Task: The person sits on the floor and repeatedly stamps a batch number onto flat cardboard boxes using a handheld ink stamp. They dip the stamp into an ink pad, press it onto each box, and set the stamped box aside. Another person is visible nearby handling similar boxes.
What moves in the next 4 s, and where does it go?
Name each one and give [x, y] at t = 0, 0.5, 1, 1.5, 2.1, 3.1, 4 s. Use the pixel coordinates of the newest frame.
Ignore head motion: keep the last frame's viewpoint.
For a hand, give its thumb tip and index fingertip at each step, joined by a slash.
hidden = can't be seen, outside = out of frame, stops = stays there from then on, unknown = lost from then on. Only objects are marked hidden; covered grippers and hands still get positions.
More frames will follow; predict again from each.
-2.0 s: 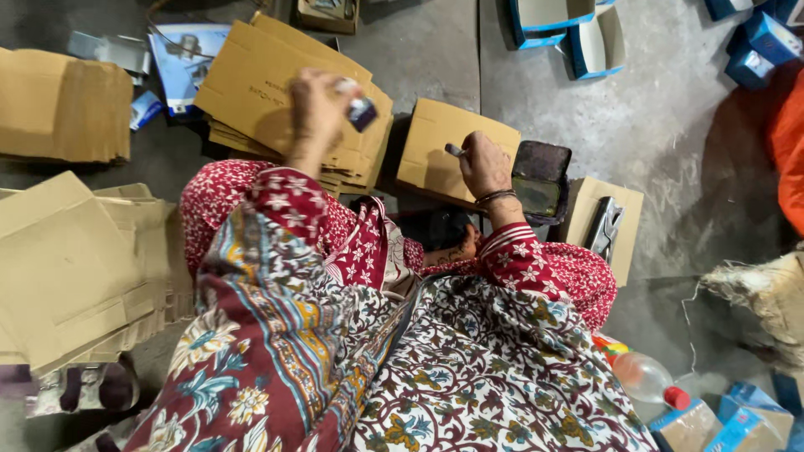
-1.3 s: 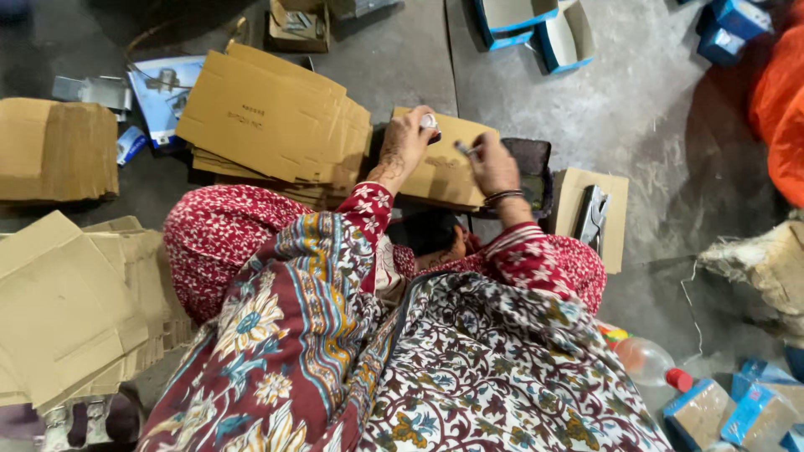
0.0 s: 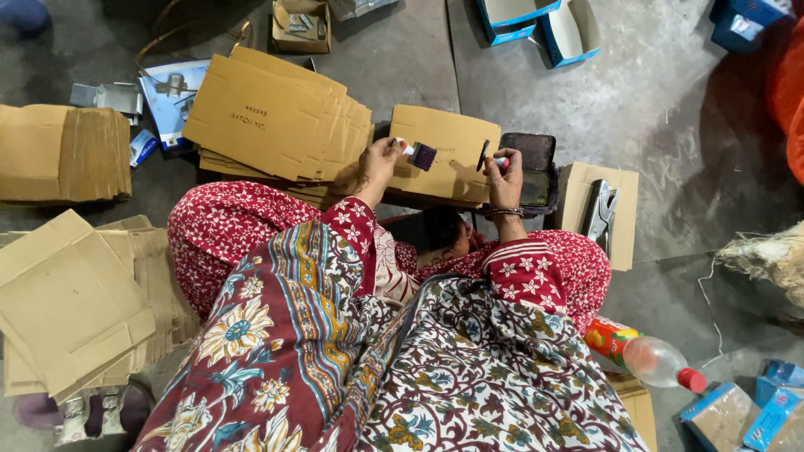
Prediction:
square rubber stamp with white handle: [417, 154] [414, 152] [261, 99] [391, 129] [456, 141] [414, 163] [331, 135]
narrow rubber stamp: [489, 157] [512, 158] [409, 117] [436, 165] [508, 151] [489, 157] [436, 129]
flat brown cardboard box: [442, 153] [446, 152] [298, 110] [254, 120] stops
flat brown cardboard box: hidden hidden [443, 153] [443, 153] [443, 153] [443, 153] [366, 119]
left hand: [408, 136]/[403, 135] [404, 133]/[401, 132] [258, 95]/[242, 93] [389, 123]/[380, 115] [459, 143]/[463, 127] [407, 144]/[406, 143] [320, 116]/[319, 118]
right hand: [485, 148]/[494, 145] [518, 147]/[525, 144] [415, 119]/[422, 112] [443, 164]/[443, 152] [506, 151]/[519, 144] [484, 147]/[492, 143] [438, 125]/[443, 120]

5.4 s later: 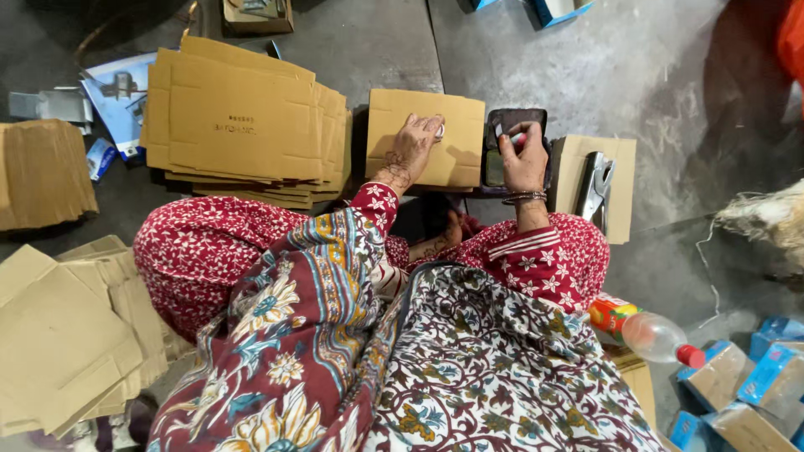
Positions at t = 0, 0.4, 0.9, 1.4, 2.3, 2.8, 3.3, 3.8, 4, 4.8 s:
square rubber stamp with white handle: [437, 129] [391, 98] [394, 140] [256, 112] [422, 133] [479, 142] [504, 169] [413, 101] [375, 110] [411, 108]
narrow rubber stamp: [505, 136] [488, 134] [481, 131] [389, 94] [505, 163] [555, 140] [576, 141] [465, 132] [426, 136] [460, 116]
flat brown cardboard box: [426, 138] [426, 138] [426, 138] [299, 98] [158, 118] stops
left hand: [441, 127]/[450, 111] [376, 81]/[378, 80] [388, 116]/[383, 116] [243, 99]/[240, 99] [428, 132]/[417, 117] [487, 148]/[482, 128] [508, 176]/[515, 167] [416, 102]/[410, 85] [377, 111]/[369, 97] [418, 111]/[412, 94]
right hand: [502, 134]/[516, 129] [485, 122]/[492, 118] [477, 120]/[485, 118] [393, 93]/[399, 85] [515, 162]/[509, 154] [545, 139]/[555, 132] [575, 139]/[586, 136] [473, 135]/[482, 127] [433, 138]/[438, 130] [460, 121]/[473, 113]

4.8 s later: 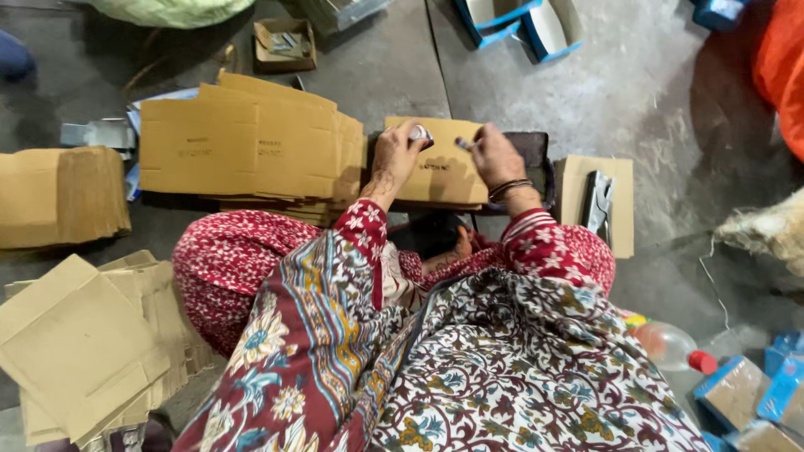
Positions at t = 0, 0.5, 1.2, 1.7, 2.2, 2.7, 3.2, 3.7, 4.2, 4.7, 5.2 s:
square rubber stamp with white handle: [420, 137] [439, 148] [401, 177] [401, 179] [339, 155] [362, 146] [402, 142] [442, 156] [405, 169] [407, 176] [364, 154]
narrow rubber stamp: [465, 144] [501, 154] [480, 156] [489, 153] [443, 128] [431, 165] [443, 156] [496, 160] [484, 156] [489, 156] [463, 126]
flat brown cardboard box: [435, 161] [435, 161] [435, 161] [437, 161] [372, 131] [284, 136] stops
flat brown cardboard box: hidden hidden hidden hidden [436, 164] [436, 164] [436, 164] [436, 164] [436, 164] [438, 160] [392, 132]
left hand: [426, 140]/[420, 125] [442, 146]/[444, 133] [398, 156]/[395, 154] [397, 160]/[393, 162] [327, 139]/[325, 139] [357, 137]/[347, 131] [413, 138]/[402, 125] [444, 153]/[451, 137] [395, 148]/[394, 147] [403, 156]/[401, 155] [358, 129]/[350, 129]
right hand: [465, 148]/[477, 141] [499, 152]/[511, 147] [478, 150]/[485, 146] [488, 148]/[493, 146] [444, 122]/[448, 118] [440, 165]/[441, 157] [445, 156]/[446, 148] [496, 162]/[509, 156] [482, 149]/[488, 145] [486, 145]/[492, 143] [462, 119]/[467, 118]

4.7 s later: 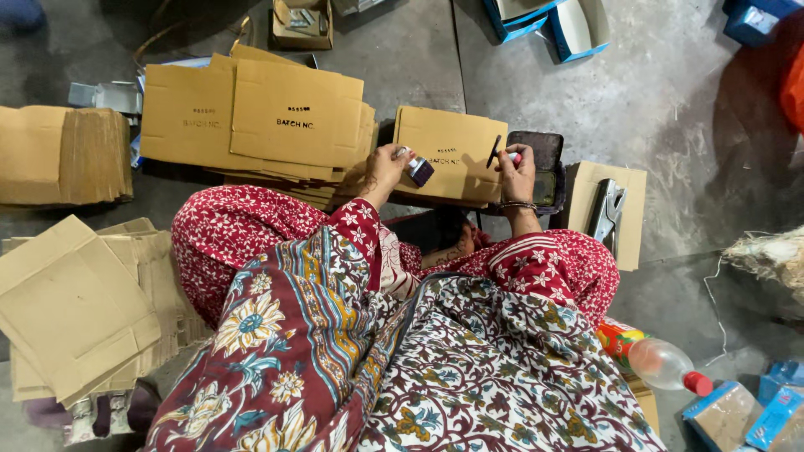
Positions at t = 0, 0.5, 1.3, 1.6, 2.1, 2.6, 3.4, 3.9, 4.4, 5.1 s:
square rubber stamp with white handle: [416, 167] [374, 141] [414, 125] [420, 119] [455, 153] [413, 146] [422, 167] [287, 115] [392, 132] [455, 150]
narrow rubber stamp: [501, 153] [478, 121] [441, 164] [441, 160] [515, 161] [500, 153] [502, 154] [422, 112] [437, 165] [512, 159]
flat brown cardboard box: [450, 153] [405, 120] [251, 119] [251, 119] [251, 119] [251, 119] [251, 119] hidden hidden hidden
flat brown cardboard box: hidden [444, 161] [444, 161] [444, 161] [444, 161] [444, 161] [452, 150] [295, 105] [249, 120] [249, 120]
left hand: [414, 146]/[412, 145] [371, 114]/[363, 113] [421, 122]/[411, 108] [430, 117]/[422, 105] [457, 152]/[467, 141] [404, 117]/[404, 119] [420, 145]/[411, 146] [275, 98]/[267, 96] [399, 129]/[390, 118] [463, 144]/[468, 134]
right hand: [500, 142]/[506, 141] [478, 113]/[483, 113] [446, 163]/[448, 152] [447, 155]/[452, 145] [512, 159]/[526, 154] [501, 142]/[506, 141] [502, 144]/[508, 143] [420, 113]/[429, 105] [443, 174]/[444, 154] [510, 153]/[524, 149]

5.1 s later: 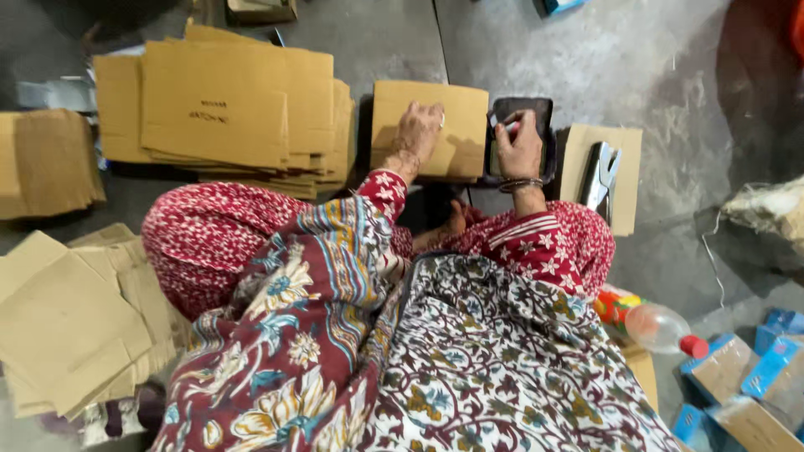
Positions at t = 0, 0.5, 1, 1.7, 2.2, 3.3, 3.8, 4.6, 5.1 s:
square rubber stamp with white handle: [438, 119] [396, 125] [399, 135] [323, 100] [387, 101] [393, 127] [397, 138] [279, 102] [383, 110]
narrow rubber stamp: [500, 124] [481, 121] [492, 118] [422, 116] [418, 133] [484, 121] [479, 122] [398, 69] [437, 129]
flat brown cardboard box: [430, 129] [430, 129] [427, 125] [198, 91] [198, 91] [198, 91] [198, 91] [198, 91] hidden
flat brown cardboard box: hidden hidden hidden [428, 125] [428, 125] [428, 125] [428, 125] [300, 87] [195, 95]
left hand: [447, 112]/[451, 100] [383, 95]/[383, 96] [390, 109]/[390, 114] [310, 85]/[301, 82] [395, 94]/[385, 81] [381, 100]/[382, 97] [392, 108]/[392, 111] [262, 83]/[260, 84] [385, 102]/[372, 91]
right hand: [497, 118]/[512, 112] [476, 107]/[485, 103] [489, 104]/[497, 103] [426, 113]/[429, 100] [426, 131]/[425, 116] [482, 106]/[489, 103] [474, 108]/[482, 105] [404, 63]/[411, 59] [443, 125]/[446, 117]

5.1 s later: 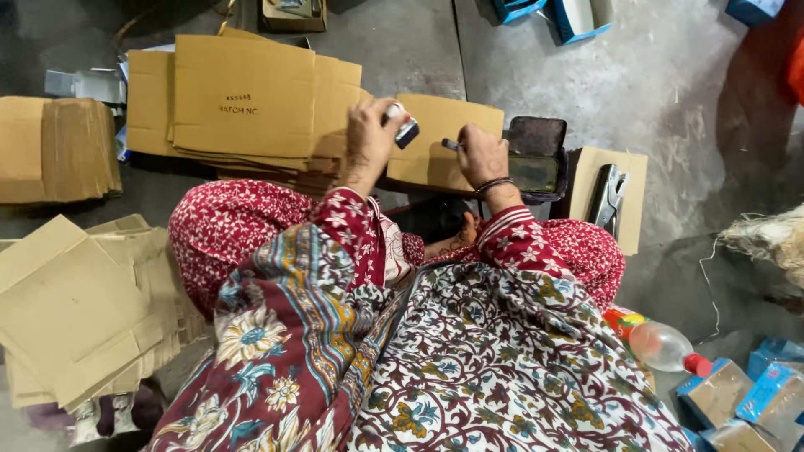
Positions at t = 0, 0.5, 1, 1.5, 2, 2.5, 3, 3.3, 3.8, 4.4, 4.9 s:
square rubber stamp with white handle: [401, 123] [411, 113] [452, 140] [402, 125] [411, 149] [406, 148] [269, 99] [352, 108] [405, 121] [454, 139] [416, 142]
narrow rubber stamp: [451, 144] [433, 150] [505, 147] [492, 141] [492, 142] [509, 138] [409, 91] [439, 141] [432, 150] [507, 142] [490, 143]
flat brown cardboard box: [445, 143] [445, 143] [445, 143] [445, 143] [445, 143] [449, 140] [304, 90] [284, 97] stops
left hand: [404, 116]/[391, 104] [420, 112]/[412, 97] [459, 139]/[467, 122] [390, 106]/[387, 110] [404, 127]/[400, 126] [404, 130]/[395, 128] [262, 91]/[247, 89] [344, 101]/[333, 96] [412, 120]/[403, 105] [459, 137]/[465, 121] [408, 115]/[407, 115]
right hand: [457, 142]/[461, 134] [441, 142]/[443, 133] [503, 144]/[516, 140] [489, 128]/[497, 126] [489, 126]/[495, 124] [511, 127]/[516, 127] [416, 87]/[422, 83] [442, 139]/[447, 129] [441, 149]/[442, 134] [504, 139]/[517, 136] [486, 129]/[494, 125]

